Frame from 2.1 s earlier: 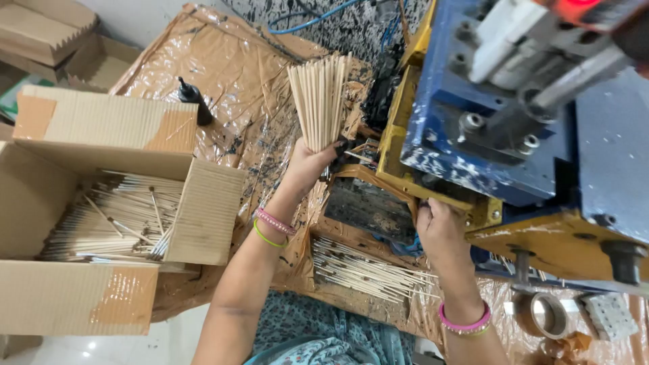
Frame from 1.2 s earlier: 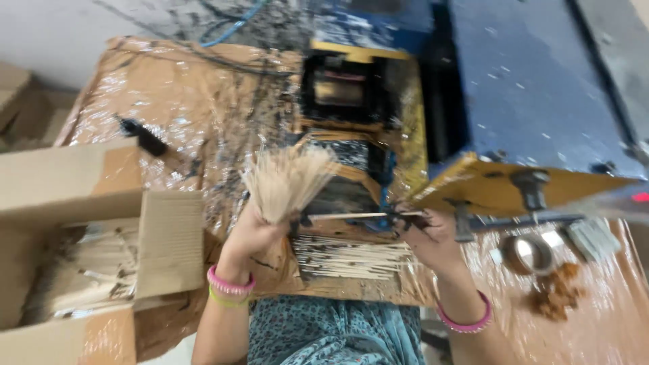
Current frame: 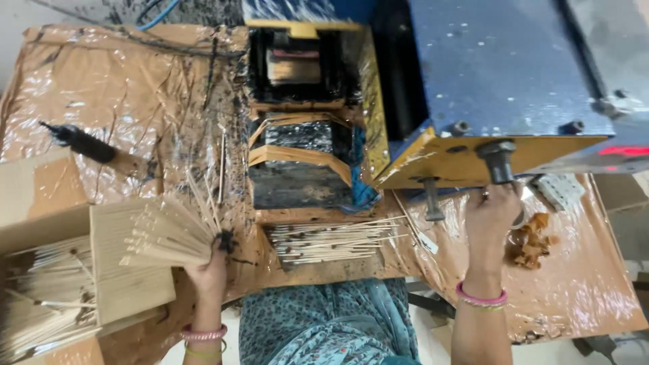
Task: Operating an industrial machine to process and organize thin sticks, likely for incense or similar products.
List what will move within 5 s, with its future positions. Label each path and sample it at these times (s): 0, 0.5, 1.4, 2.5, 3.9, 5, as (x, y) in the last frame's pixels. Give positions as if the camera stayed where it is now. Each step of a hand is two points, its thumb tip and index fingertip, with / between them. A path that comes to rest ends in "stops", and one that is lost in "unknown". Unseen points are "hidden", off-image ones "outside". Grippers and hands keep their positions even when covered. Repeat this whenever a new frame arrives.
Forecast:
bundle of thin wooden sticks: (177, 238) (185, 165) (168, 185) (189, 106) (186, 102) (225, 175)
thin wooden stick: hidden (284, 184) (344, 132) hidden hidden hidden
left hand: (219, 246)/(210, 234) (219, 194)/(213, 179) (207, 207)/(212, 205) (228, 143)/(230, 139) (227, 142)/(224, 126) (243, 213)/(242, 181)
right hand: (481, 188)/(484, 183) (340, 183)/(330, 175) (419, 172)/(421, 169) (349, 162)/(341, 147) (346, 155)/(329, 141) (368, 191)/(365, 180)

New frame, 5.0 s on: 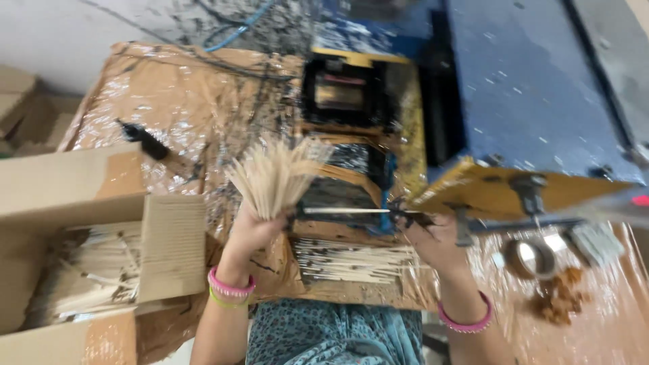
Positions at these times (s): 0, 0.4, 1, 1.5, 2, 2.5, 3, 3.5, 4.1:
bundle of thin wooden sticks: (272, 182) (256, 114) (233, 166) (319, 199) (255, 109) (253, 182) (328, 254) (258, 112) (217, 163)
thin wooden stick: (350, 211) (328, 157) (388, 163) hidden hidden hidden hidden hidden hidden
thin wooden stick: hidden hidden hidden (369, 221) (314, 150) (353, 169) hidden hidden hidden
thin wooden stick: hidden hidden hidden hidden hidden hidden (366, 245) (331, 156) (369, 173)
left hand: (281, 220)/(286, 190) (279, 155)/(283, 147) (256, 193)/(260, 185) (311, 229)/(321, 210) (279, 151)/(282, 140) (271, 202)/(272, 198) (299, 252)/(295, 245) (282, 148)/(284, 142) (250, 191)/(251, 177)
right hand: (401, 221)/(401, 209) (380, 176)/(367, 163) (444, 200)/(448, 192) (405, 227)/(403, 219) (384, 178)/(370, 159) (409, 199)/(407, 193) (383, 255)/(377, 239) (385, 175)/(369, 158) (424, 210)/(423, 204)

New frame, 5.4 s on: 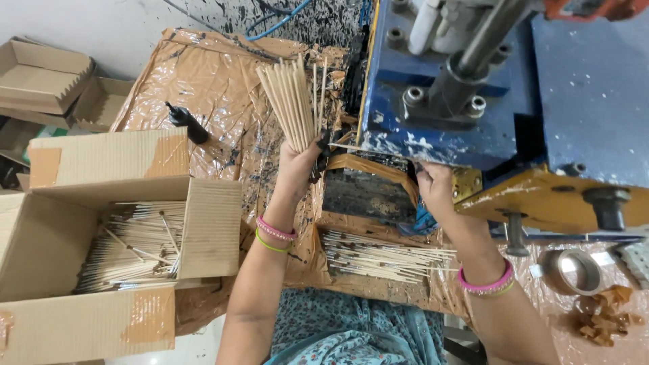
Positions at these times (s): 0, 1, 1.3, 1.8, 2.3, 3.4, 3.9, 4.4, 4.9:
bundle of thin wooden sticks: (291, 106) (284, 104) (294, 105) (270, 216) (306, 174) (242, 178) (324, 174) (297, 97) (267, 217)
thin wooden stick: hidden hidden hidden hidden hidden hidden (388, 209) (347, 143) hidden
left hand: (318, 147)/(321, 141) (312, 145)/(316, 136) (320, 141)/(324, 137) (285, 231)/(282, 216) (310, 207)/(319, 185) (277, 205)/(281, 194) (326, 206)/(335, 191) (317, 138)/(319, 134) (287, 231)/(286, 214)
right hand: (421, 172)/(417, 170) (413, 170)/(401, 162) (422, 186)/(419, 175) (527, 216)/(530, 210) (431, 208)/(428, 199) (540, 241)/(538, 222) (446, 228)/(441, 217) (415, 180)/(412, 169) (521, 223)/(519, 223)

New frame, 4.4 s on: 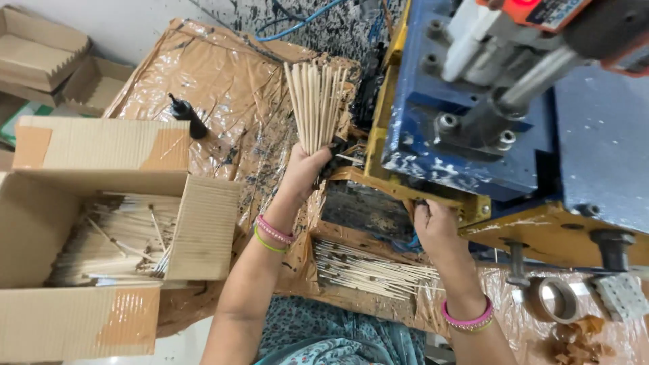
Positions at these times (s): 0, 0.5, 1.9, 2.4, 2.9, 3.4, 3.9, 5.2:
bundle of thin wooden sticks: (314, 109) (268, 225) (296, 124) (383, 233) (316, 107) (295, 158) (354, 249) (273, 179)
thin wooden stick: hidden hidden hidden (427, 248) (374, 162) (382, 168) hidden hidden
left hand: (329, 153)/(332, 149) (286, 242)/(288, 225) (314, 163)/(319, 161) (354, 246)/(364, 230) (331, 148)/(334, 145) (310, 182)/(315, 171) (338, 256)/(339, 243) (297, 206)/(302, 202)
right hand: (422, 204)/(420, 192) (527, 260)/(524, 259) (438, 199)/(430, 183) (461, 258)/(466, 246) (422, 192)/(411, 173) (442, 198)/(443, 185) (445, 254)/(447, 240) (542, 260)/(551, 247)

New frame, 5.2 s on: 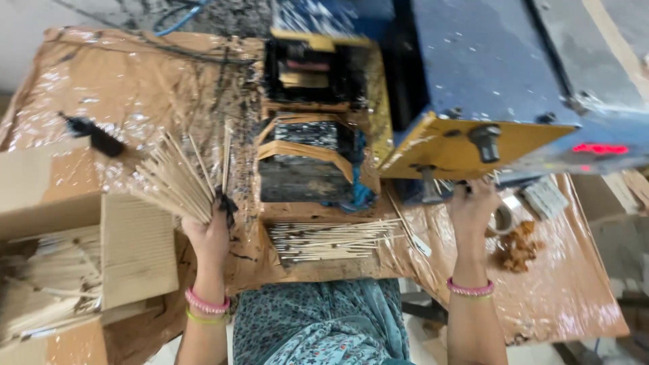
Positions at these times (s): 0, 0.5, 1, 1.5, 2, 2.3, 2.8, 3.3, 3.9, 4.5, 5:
bundle of thin wooden sticks: (182, 185) (210, 134) (192, 98) (200, 222) (247, 173) (200, 96) (196, 108) (304, 212) (203, 96) (182, 153) (296, 206)
thin wooden stick: hidden (291, 175) (267, 138) hidden hidden hidden hidden hidden hidden hidden hidden
thin wooden stick: hidden hidden hidden hidden (307, 190) (281, 141) (288, 135) hidden hidden hidden hidden
thin wooden stick: hidden hidden hidden hidden hidden hidden hidden hidden (280, 137) (347, 139) hidden
left hand: (220, 206)/(223, 200) (236, 168)/(235, 158) (227, 134)/(229, 133) (223, 232)/(211, 215) (251, 201)/(256, 192) (235, 138)/(237, 139) (233, 146)/(236, 142) (281, 222)/(283, 221) (235, 135)/(236, 134) (215, 179)/(218, 171) (276, 222)/(273, 215)
right hand: (457, 184)/(460, 170) (353, 179)/(345, 167) (342, 161)/(337, 144) (454, 175)/(457, 172) (362, 187)/(359, 179) (333, 154)/(317, 141) (350, 153)/(342, 139) (400, 194)/(401, 188) (332, 150)/(318, 138) (396, 168)/(398, 161) (374, 189)/(372, 185)

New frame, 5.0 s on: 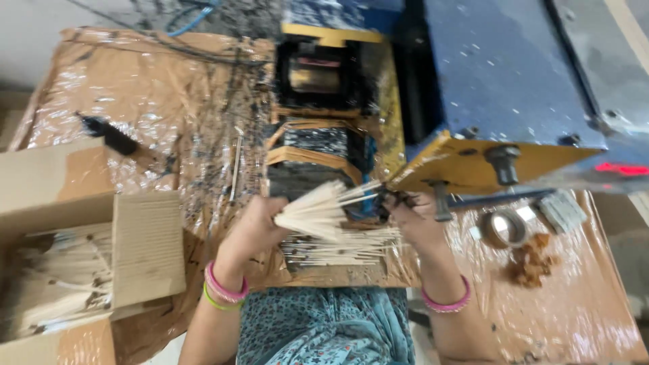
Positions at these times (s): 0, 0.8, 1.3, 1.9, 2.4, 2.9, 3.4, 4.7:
bundle of thin wooden sticks: (312, 211) (232, 104) (226, 246) (222, 98) (227, 103) (274, 202) (222, 102) (294, 189)
thin wooden stick: (350, 201) (311, 139) hidden hidden hidden hidden hidden hidden
left hand: (291, 225)/(289, 218) (262, 144)/(265, 142) (253, 226)/(256, 226) (259, 137)/(259, 137) (259, 142)/(263, 138) (282, 214)/(287, 215) (252, 148)/(255, 151) (288, 214)/(292, 209)
right hand: (391, 201)/(390, 197) (362, 154)/(353, 143) (462, 209)/(468, 205) (359, 155)/(342, 143) (362, 154)/(352, 141) (445, 211)/(450, 201) (357, 162)/(344, 151) (386, 207)/(385, 195)

